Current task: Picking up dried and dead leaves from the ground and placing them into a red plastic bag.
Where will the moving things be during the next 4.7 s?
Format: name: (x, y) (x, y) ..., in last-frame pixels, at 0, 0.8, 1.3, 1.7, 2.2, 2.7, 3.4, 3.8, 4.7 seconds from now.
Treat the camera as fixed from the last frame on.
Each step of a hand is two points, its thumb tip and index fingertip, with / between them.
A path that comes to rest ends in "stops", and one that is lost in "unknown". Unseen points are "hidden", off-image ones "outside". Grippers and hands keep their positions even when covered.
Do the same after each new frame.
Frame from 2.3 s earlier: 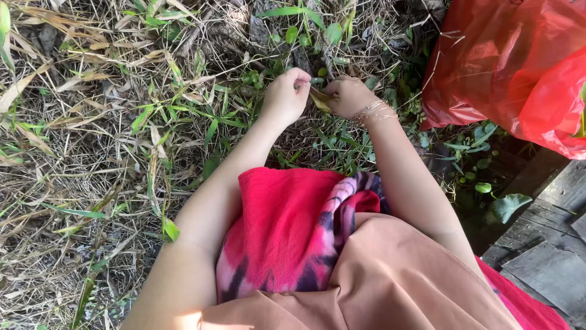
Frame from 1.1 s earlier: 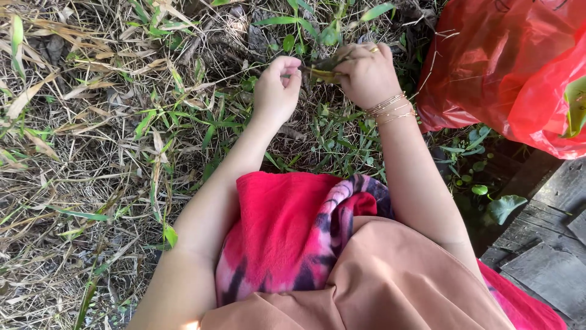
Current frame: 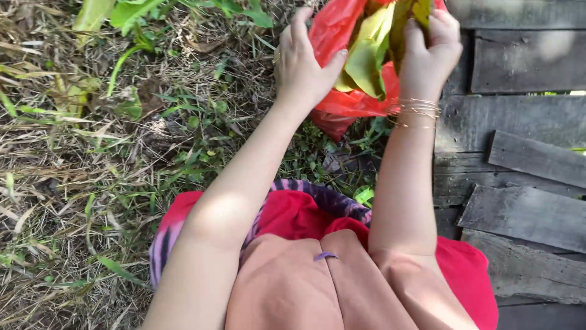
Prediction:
red plastic bag: (353, 69) (350, 83) (341, 102) (327, 117) (327, 117) (357, 81) outside hidden hidden
yellow-brown leaf: (407, 26) (348, 61) hidden hidden hidden (378, 56) hidden hidden hidden
left hand: (340, 51)/(310, 8) (317, 47)/(316, 46) (324, 69)/(310, 63) (287, 107)/(268, 89) (290, 114)/(285, 102) (346, 60)/(307, 41) outside unknown
right hand: (412, 26)/(418, 13) (344, 70)/(350, 64) (364, 74)/(372, 73) unknown

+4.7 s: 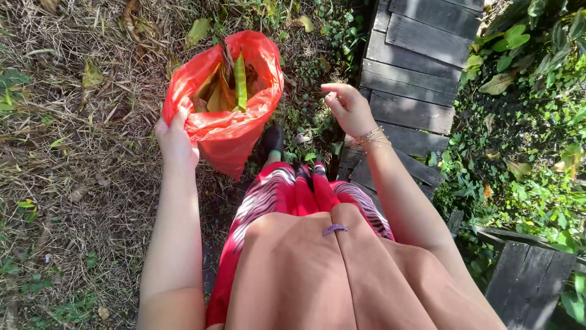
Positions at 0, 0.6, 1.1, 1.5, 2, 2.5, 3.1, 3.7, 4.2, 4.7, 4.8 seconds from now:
red plastic bag: (224, 103) (218, 41) outside outside outside outside outside outside outside outside outside
left hand: (182, 105)/(177, 101) (175, 26)/(170, 24) outside outside outside outside outside outside outside outside outside
right hand: (328, 101)/(323, 89) (332, 12)/(325, 2) outside outside outside outside outside outside outside outside outside

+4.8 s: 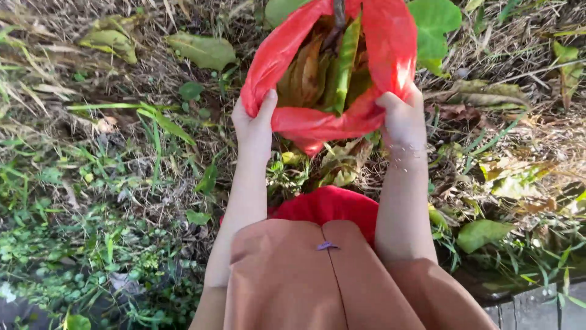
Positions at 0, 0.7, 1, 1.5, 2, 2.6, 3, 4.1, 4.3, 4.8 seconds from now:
red plastic bag: (330, 73) (340, 117) (340, 117) (340, 117) (340, 117) (340, 117) (340, 117) (321, 100) (322, 105) (316, 132)
large brown and green wilted leaf: (343, 163) (343, 163) (343, 163) (343, 163) (348, 159) (391, 157) (530, 148) (323, 72) (322, 72) (319, 115)
left hand: (276, 93)/(266, 86) (322, 116)/(300, 93) (366, 161)/(368, 151) (355, 163)/(356, 159) (348, 158)/(348, 154) (345, 149)/(348, 138) (310, 125)/(295, 103) (289, 122)/(272, 92) (289, 129)/(279, 104) (276, 176)/(265, 158)
right hand: (383, 101)/(382, 80) (377, 118)/(376, 93) (390, 142)/(385, 134) (375, 157)/(374, 155) (357, 156)/(358, 146) (407, 158)/(401, 150) (553, 140)/(556, 127) (329, 86)/(331, 80) (334, 86)/(335, 68) (366, 118)/(365, 108)

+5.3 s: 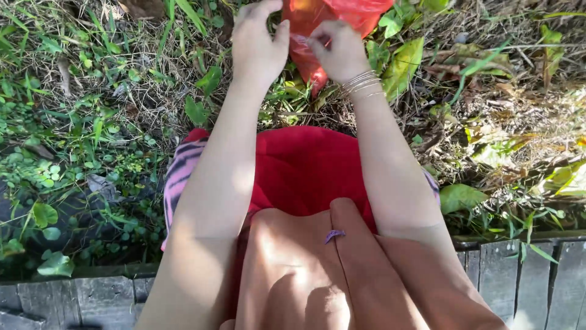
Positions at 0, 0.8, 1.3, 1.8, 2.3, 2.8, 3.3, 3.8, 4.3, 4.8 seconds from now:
yellow-green leaf with dark veins: hidden (293, 79) (293, 79) (292, 70) (275, 35) outside outside outside outside outside
left hand: (282, 22)/(279, 1) (266, 56)/(270, 51) (270, 64)/(273, 58) (268, 60)/(270, 55) (246, 16)/(247, 8) outside outside outside (235, 9)/outside (223, 63)/(225, 57)
right hand: (317, 40)/(317, 37) (303, 89)/(299, 88) (295, 93)/(287, 86) (289, 81)/(286, 80) (275, 24)/(279, 24) outside outside outside outside (255, 79)/(253, 75)

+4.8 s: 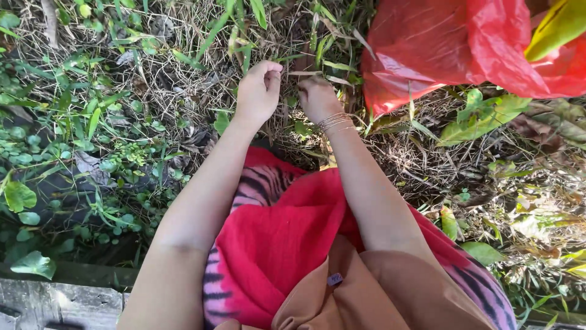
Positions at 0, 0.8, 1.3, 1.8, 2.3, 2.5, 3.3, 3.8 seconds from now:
dark brown dried leaf: (302, 64) (302, 64) (308, 71) (366, 37) outside outside outside hidden
left hand: (275, 77)/(279, 70) (284, 78)/(287, 71) (287, 74)/(290, 66) (289, 18)/(298, 6) outside outside (547, 77)/outside outside
right hand: (305, 94)/(303, 86) (305, 109)/(304, 96) (303, 90)/(297, 77) (352, 78)/(349, 36) outside outside outside outside

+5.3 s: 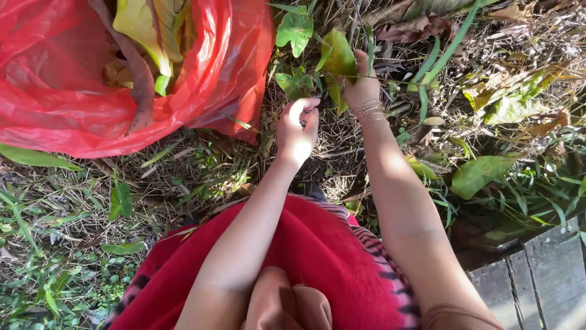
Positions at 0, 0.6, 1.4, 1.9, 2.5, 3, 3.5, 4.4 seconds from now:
long yellow-green leaf: (339, 62) (343, 70) outside (85, 111) (115, 133) (115, 133) hidden hidden
left hand: (314, 115)/(318, 103) (309, 138)/(311, 123) (97, 150)/(23, 138) (84, 184)/outside (124, 199)/(54, 189) (395, 172)/(406, 165) (406, 165)/(411, 158) (392, 169)/(395, 162)
right hand: (348, 80)/(355, 53) (347, 97)/(344, 93) (98, 107)/(37, 98) (147, 118)/(146, 114) (205, 133)/(183, 121) (480, 149)/(474, 138) (416, 170)/(416, 165) (372, 164)/(382, 156)

